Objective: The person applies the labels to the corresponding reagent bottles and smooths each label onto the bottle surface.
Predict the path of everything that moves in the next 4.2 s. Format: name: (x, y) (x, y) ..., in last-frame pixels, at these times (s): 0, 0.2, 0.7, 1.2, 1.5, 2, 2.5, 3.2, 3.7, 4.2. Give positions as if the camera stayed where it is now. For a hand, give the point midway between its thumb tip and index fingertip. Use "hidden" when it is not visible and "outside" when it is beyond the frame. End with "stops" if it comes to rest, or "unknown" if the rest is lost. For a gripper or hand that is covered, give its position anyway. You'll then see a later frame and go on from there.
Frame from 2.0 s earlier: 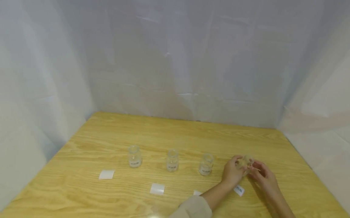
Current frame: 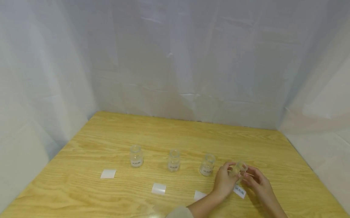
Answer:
white sticker label with handwriting: (240, 191) (240, 191) (240, 191) (240, 191) (239, 191) (239, 191) (239, 191) (239, 191) (242, 189) (246, 186)
left hand: (232, 167) (232, 166) (233, 165) (230, 171) (229, 185) (229, 185) (229, 187) (229, 187) (231, 184) (234, 180)
right hand: (238, 168) (238, 168) (239, 166) (246, 170) (239, 183) (235, 188) (234, 188) (234, 188) (238, 185) (241, 179)

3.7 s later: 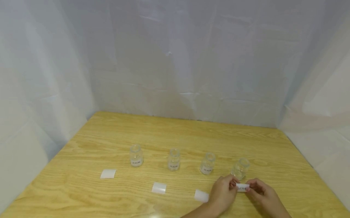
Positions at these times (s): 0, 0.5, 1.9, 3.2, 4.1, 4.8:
white sticker label with handwriting: (242, 188) (246, 184) (240, 184) (246, 178) (252, 175) (251, 175)
white label backing paper: hidden hidden hidden (234, 177) (241, 199) (236, 201)
left hand: (232, 183) (234, 179) (233, 181) (221, 171) (228, 191) (223, 188)
right hand: (238, 183) (242, 178) (233, 181) (243, 176) (249, 174) (249, 174)

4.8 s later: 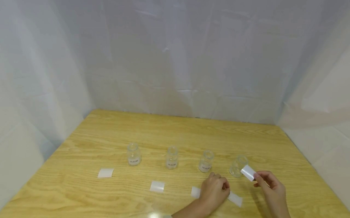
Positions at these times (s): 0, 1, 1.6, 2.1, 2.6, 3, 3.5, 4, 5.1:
white sticker label with handwriting: (249, 173) (238, 177) (240, 182) (239, 177) (241, 178) (241, 175) (241, 176) (240, 174) (239, 173)
left hand: (222, 186) (234, 181) (233, 181) (229, 176) (230, 176) (230, 172) (226, 165) stops
right hand: (247, 172) (236, 176) (233, 178) (237, 174) (239, 173) (240, 172) stops

